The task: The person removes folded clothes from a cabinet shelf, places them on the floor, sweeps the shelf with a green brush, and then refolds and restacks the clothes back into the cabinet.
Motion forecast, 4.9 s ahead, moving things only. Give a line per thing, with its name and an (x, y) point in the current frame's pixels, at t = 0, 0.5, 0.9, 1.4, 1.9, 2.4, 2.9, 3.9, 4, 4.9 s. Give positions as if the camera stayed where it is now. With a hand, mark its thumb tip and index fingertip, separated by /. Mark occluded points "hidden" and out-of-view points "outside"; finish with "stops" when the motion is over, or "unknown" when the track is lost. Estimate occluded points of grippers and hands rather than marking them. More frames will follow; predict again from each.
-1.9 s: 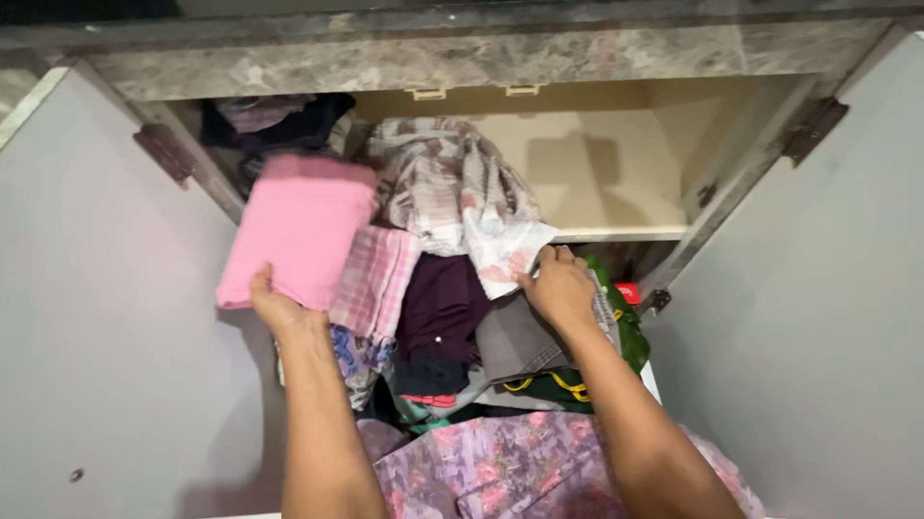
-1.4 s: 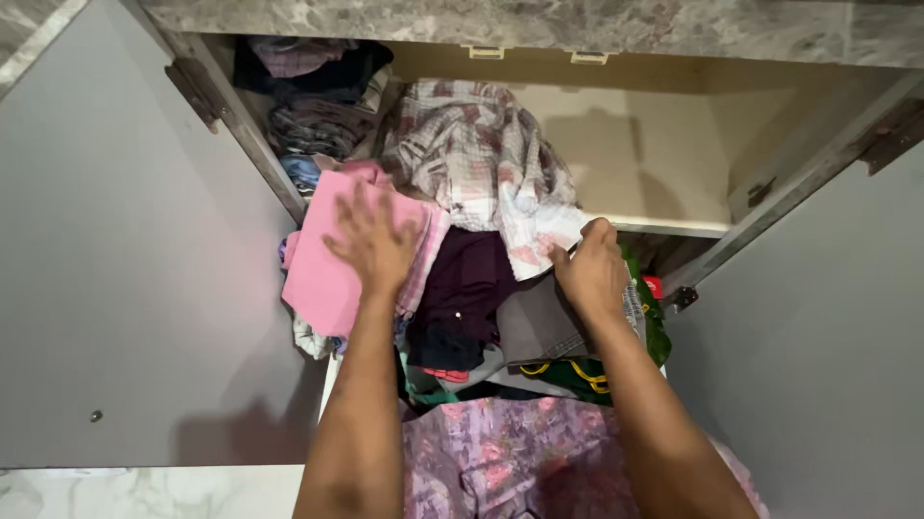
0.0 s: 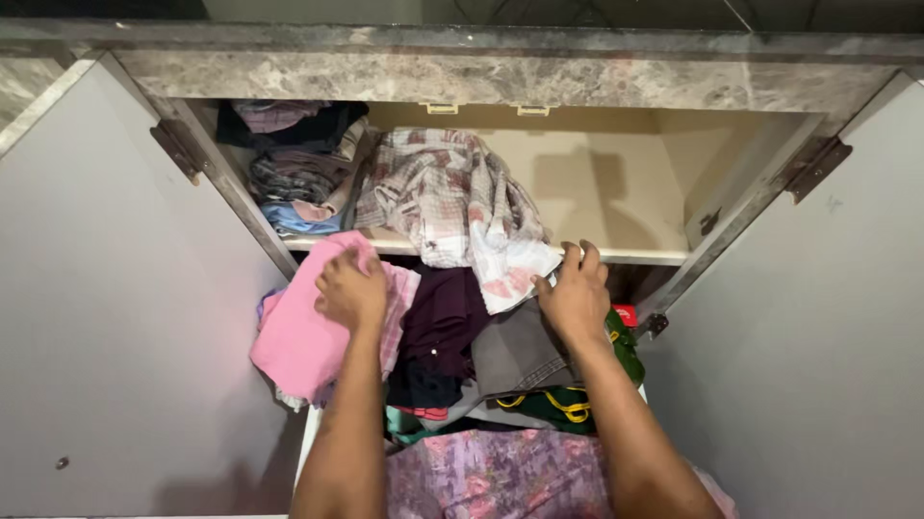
plain pink folded cloth: (308, 323) (328, 316) stops
light blue patterned shirt: hidden hidden (348, 147) (571, 196) (578, 212) (586, 226) (586, 222) (493, 291) (495, 332) (539, 332)
left hand: (373, 261)/(353, 258) (249, 96)/(263, 106) (349, 186)/(359, 197) (462, 252)/(448, 250) (470, 283)/(466, 282) (482, 277)/(477, 277) (478, 239)/(509, 243) (450, 289)/(459, 251) (470, 311)/(484, 283) (550, 374)/(563, 360)
right hand: (534, 282)/(567, 245) (541, 275)/(574, 240) (538, 276)/(567, 241) (529, 285)/(552, 228) (592, 248)/(622, 240) (624, 240)/(619, 235) (582, 264)/(595, 260) (587, 259)/(554, 238) (546, 294)/(543, 249) (550, 330)/(540, 299)

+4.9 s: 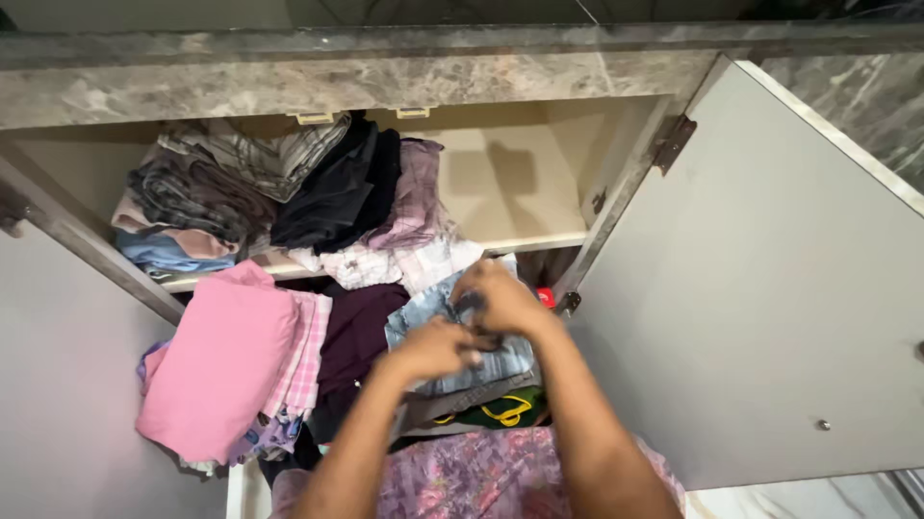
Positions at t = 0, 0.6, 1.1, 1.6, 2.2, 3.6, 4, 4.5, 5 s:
light blue patterned shirt: (459, 329) (464, 323) (466, 322) (454, 356) stops
pink-purple plaid shirt: (413, 195) (413, 195) (413, 195) (453, 176) (432, 224) (475, 305) (441, 303) (422, 289) (209, 327)
left hand: (480, 366)/(492, 349) (450, 344)/(443, 323) (413, 251)/(418, 238) (435, 229)/(413, 187) (370, 257)/(369, 243) (421, 303)/(400, 271) (373, 272)/(415, 276) (407, 276)/(389, 248) (198, 320)/(209, 344)
right hand: (474, 323)/(459, 294) (465, 352)/(450, 325) (490, 291)/(500, 268) (496, 295)/(508, 275) (482, 271)/(484, 251) (505, 290)/(525, 256) (419, 350)/(422, 303) (474, 249)/(475, 262) (459, 263)/(468, 272)

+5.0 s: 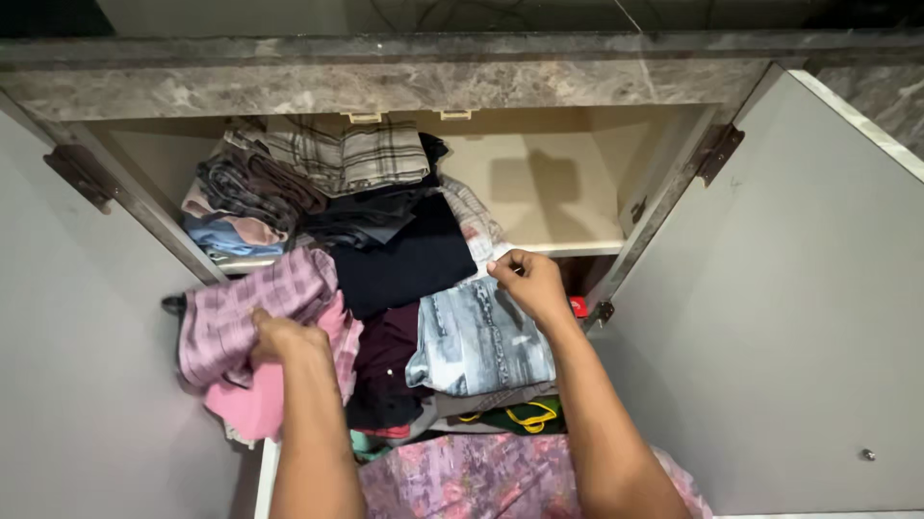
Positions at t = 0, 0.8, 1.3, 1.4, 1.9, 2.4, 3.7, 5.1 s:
navy folded garment: (404, 262) (405, 249) (468, 254) (482, 280) (491, 325) (479, 320) hidden (441, 363)
slate gray folded trousers: (361, 218) (361, 218) (361, 218) (361, 218) (361, 218) (363, 212) (517, 329) (503, 313)
left hand: (245, 305)/(253, 329) (370, 266)/(370, 268) (431, 274)/(437, 259) (434, 295)/(445, 272) (480, 341)/(481, 300) (377, 274)/(373, 260) (445, 284)/(427, 273) (403, 198)/(402, 194)
right hand: (490, 265)/(498, 275) (499, 268)/(505, 276) (560, 228)/(543, 226) (549, 252)/(550, 231) (514, 334)/(498, 293) (521, 344)/(502, 297) (627, 226)/(616, 228) (497, 333)/(483, 296)

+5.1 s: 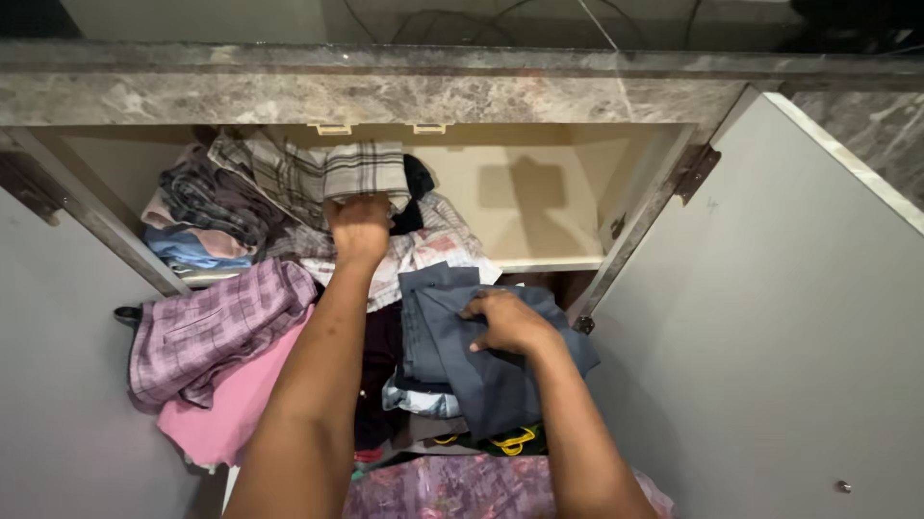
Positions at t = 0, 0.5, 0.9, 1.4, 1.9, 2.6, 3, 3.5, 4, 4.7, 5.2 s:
slate gray folded trousers: (476, 350) (486, 354) (507, 397) stops
white shirt with dark checks: (325, 176) (333, 184) (435, 304) (438, 361) (441, 370) (554, 328) (573, 335) (464, 331) (358, 315) (382, 358) (378, 356)
left hand: (382, 213)/(381, 209) (381, 220)/(378, 212) (375, 277)/(390, 269) (402, 330)/(350, 273) (417, 317)/(393, 275) (456, 382)/(486, 325) (495, 373)/(497, 369) (371, 277)/(353, 260) (299, 268)/(340, 259) (390, 315)/(370, 306) (381, 335)/(347, 266)
right hand: (478, 353)/(464, 315) (473, 350)/(466, 315) (526, 245)/(505, 259) (486, 296)/(500, 288) (439, 335)/(475, 279) (619, 237)/(596, 215) (663, 229)/(619, 212) (585, 268)/(613, 242) (428, 385)/(399, 334) (440, 328)/(474, 285) (422, 322)/(406, 303)

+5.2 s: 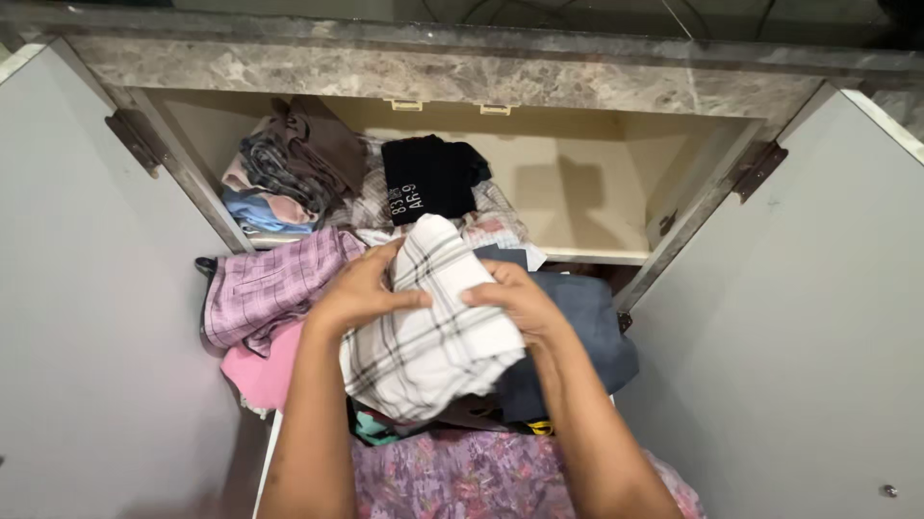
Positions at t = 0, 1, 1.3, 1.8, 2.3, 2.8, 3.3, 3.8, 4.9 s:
white shirt with dark checks: (430, 320) (494, 284) (477, 283) (487, 281) (555, 266) (460, 282) (483, 306) (438, 313) (438, 313)
black garment with white lettering: (432, 177) (432, 177) (432, 177) (432, 177) (432, 177) (432, 177) (432, 177) (437, 174) (526, 277)
left hand: (428, 307)/(400, 241) (433, 288)/(434, 264) (401, 282)/(386, 275) (405, 256)/(395, 250) (449, 239)/(471, 229) (384, 237)/(395, 242) (464, 274)/(456, 256) (403, 200)/(391, 205) (538, 333)/(528, 286)
right hand: (469, 298)/(453, 280) (603, 257)/(610, 273) (535, 266)/(573, 289) (550, 255)/(561, 252) (645, 224)/(644, 228) (460, 317)/(467, 251) (490, 328)/(496, 261) (471, 345)/(489, 270) (589, 258)/(583, 246)

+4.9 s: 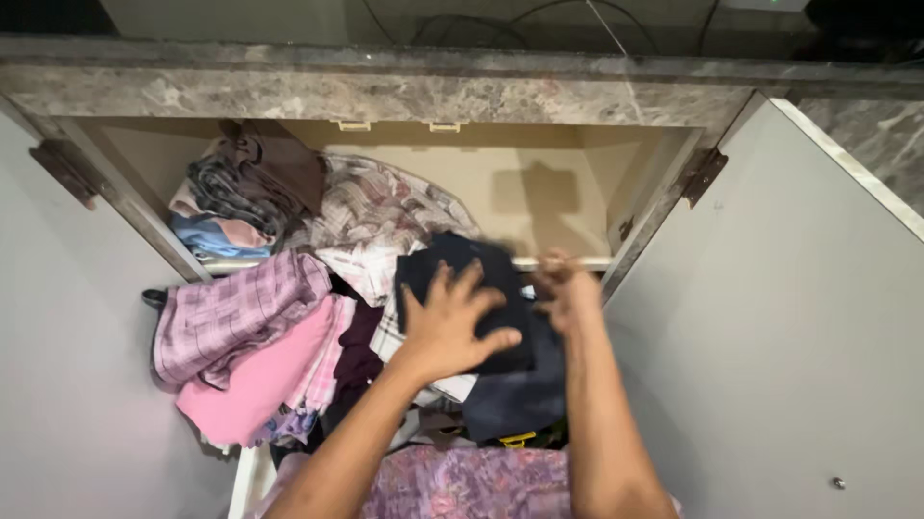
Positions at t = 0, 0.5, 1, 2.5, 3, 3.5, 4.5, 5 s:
black garment with white lettering: (465, 303) (462, 289) (432, 265) (432, 265) (432, 265) (432, 265) hidden hidden
mauve smiley T-shirt: (282, 164) (282, 164) (293, 162) (514, 270) (509, 231) (504, 256) (448, 292) (413, 264)
gray-blue plaid shirt: (231, 195) (231, 195) (250, 156) (528, 357) (436, 228) (68, 188) (265, 305) (257, 310)
left hand: (506, 343)/(495, 296) (375, 241)/(367, 222) (286, 171)/(225, 154) (483, 295)/(481, 275) (453, 272)/(440, 264) (160, 236)/(148, 228) (310, 293)/(299, 277) (405, 269)/(388, 224)
right hand: (557, 264)/(551, 252) (439, 316)/(439, 268) (426, 327)/(425, 275) (566, 247)/(591, 251) (557, 237)/(535, 227) (541, 244)/(533, 231) (501, 285)/(480, 249) (465, 265)/(462, 237)

